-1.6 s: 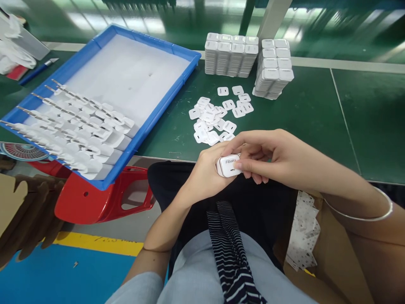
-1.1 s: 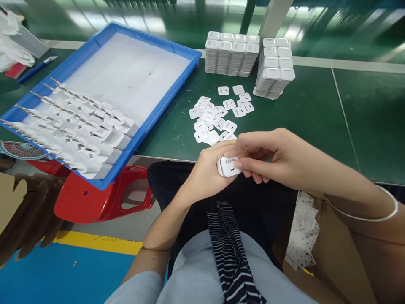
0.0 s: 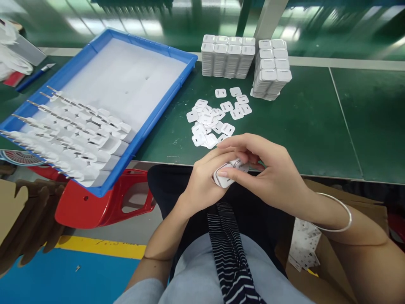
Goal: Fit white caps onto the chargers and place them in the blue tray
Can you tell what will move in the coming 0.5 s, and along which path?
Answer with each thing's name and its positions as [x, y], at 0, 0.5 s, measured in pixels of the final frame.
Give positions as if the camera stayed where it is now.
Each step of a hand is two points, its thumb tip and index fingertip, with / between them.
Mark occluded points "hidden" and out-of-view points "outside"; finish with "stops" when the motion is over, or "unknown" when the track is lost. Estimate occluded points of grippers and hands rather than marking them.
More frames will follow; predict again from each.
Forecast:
white charger cap: [224, 175] [215, 172]
left hand: [238, 169]/[247, 161] [244, 178]/[240, 160]
right hand: [224, 167]/[217, 149] [228, 173]/[220, 140]

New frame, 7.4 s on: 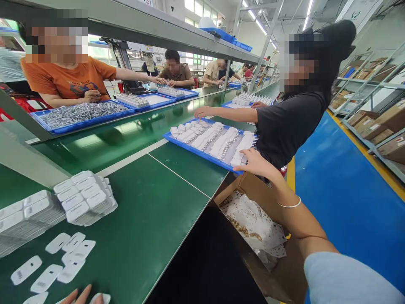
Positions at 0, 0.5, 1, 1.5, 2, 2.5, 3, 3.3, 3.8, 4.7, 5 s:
pair of white chargers: [240, 157] [239, 158] [229, 170] outside outside hidden outside hidden hidden outside hidden
right hand: [234, 169]/[239, 153] [233, 167]/[238, 155] [234, 158]/[212, 164] outside/[143, 298] outside [98, 265]/[101, 246] [69, 264]/[63, 263] [64, 273]/[56, 274] outside outside outside

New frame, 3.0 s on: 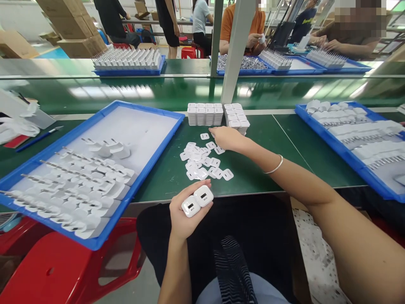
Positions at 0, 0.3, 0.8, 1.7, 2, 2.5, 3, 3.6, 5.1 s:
pair of white chargers: [197, 201] [197, 201] [195, 199] [197, 196] [190, 195] [223, 181] [223, 183] [234, 186] [239, 192]
white charger cap: hidden hidden hidden hidden [200, 142] [230, 158] [235, 166] [245, 167] [247, 187]
left hand: [212, 203]/[207, 185] [213, 205]/[207, 184] [212, 205]/[204, 183] [214, 203]/[206, 181] [210, 204]/[202, 180] [243, 195]/[234, 165] [240, 193]/[233, 169] [251, 194]/[245, 171] [244, 194]/[252, 177]
right hand: [217, 137]/[210, 135] [217, 138]/[208, 137] [213, 148]/[201, 145] [195, 161]/[195, 152] [195, 144]/[199, 141] [227, 163]/[229, 161] [235, 170]/[234, 164] [245, 168]/[246, 167] [245, 190]/[254, 173]

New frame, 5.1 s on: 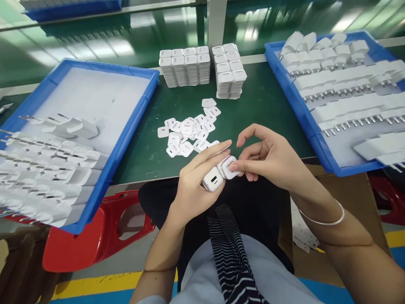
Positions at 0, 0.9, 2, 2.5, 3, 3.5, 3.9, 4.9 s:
pair of white chargers: [220, 173] [209, 172] [208, 173] [205, 161] [198, 169] [194, 169] [195, 168] [207, 163]
white charger cap: [230, 166] [222, 168] hidden hidden hidden hidden hidden [221, 149]
white charger cap: hidden [223, 147] [225, 171] [220, 153] [206, 166] [206, 165] [207, 165] [210, 162]
left hand: [227, 174]/[236, 154] [231, 183]/[228, 156] [231, 171]/[233, 150] [223, 162]/[220, 143] [228, 165]/[225, 150] [227, 164]/[223, 147] [226, 161]/[225, 148] [228, 159]/[227, 145]
right hand: [225, 172]/[241, 148] [227, 150]/[232, 149] [228, 169]/[226, 164] [222, 150]/[222, 146] [209, 164]/[209, 162] [208, 165]/[206, 162] [211, 162]/[207, 161] [211, 159]/[220, 151]

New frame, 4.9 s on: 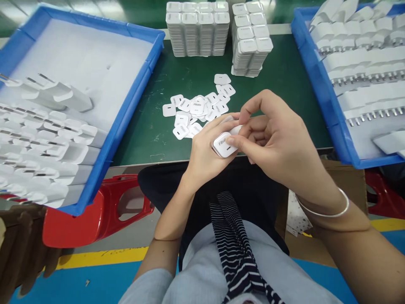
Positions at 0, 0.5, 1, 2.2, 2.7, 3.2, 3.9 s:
pair of white chargers: [230, 142] [230, 141] [230, 138] hidden hidden hidden [94, 60]
pair of white chargers: hidden hidden [386, 141] [386, 141] [391, 133] [396, 125] [260, 137]
right hand: [229, 140]/[243, 129] [242, 140]/[241, 131] [219, 138]/[220, 109] unknown

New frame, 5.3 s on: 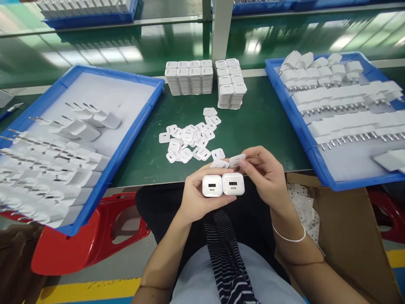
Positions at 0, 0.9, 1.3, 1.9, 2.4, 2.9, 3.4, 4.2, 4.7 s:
pair of white chargers: [223, 184] [218, 179] [218, 177] [221, 180] [221, 181] [221, 182] [221, 183] [227, 197] [224, 190]
white charger cap: [237, 160] [249, 155] [253, 163] [232, 173] [229, 173] [229, 173] [230, 174] [238, 195] [233, 186]
white charger cap: [219, 164] [204, 160] [205, 158] [207, 161] [207, 162] [208, 164] [209, 165] [222, 174] [228, 166]
left hand: [239, 202]/[235, 173] [227, 185]/[225, 165] [226, 181]/[223, 161] [226, 181]/[225, 163] [227, 181]/[225, 163] [226, 181]/[226, 165] [226, 182]/[227, 166] [238, 204]/[241, 184] [235, 199]/[234, 179]
right hand: [238, 163]/[239, 163] [253, 160]/[254, 157] [252, 170]/[255, 156] [234, 176]/[236, 166] [231, 175]/[238, 168] [231, 174]/[244, 177] [231, 174]/[244, 176] [240, 170]/[238, 172] [230, 166]/[233, 165]

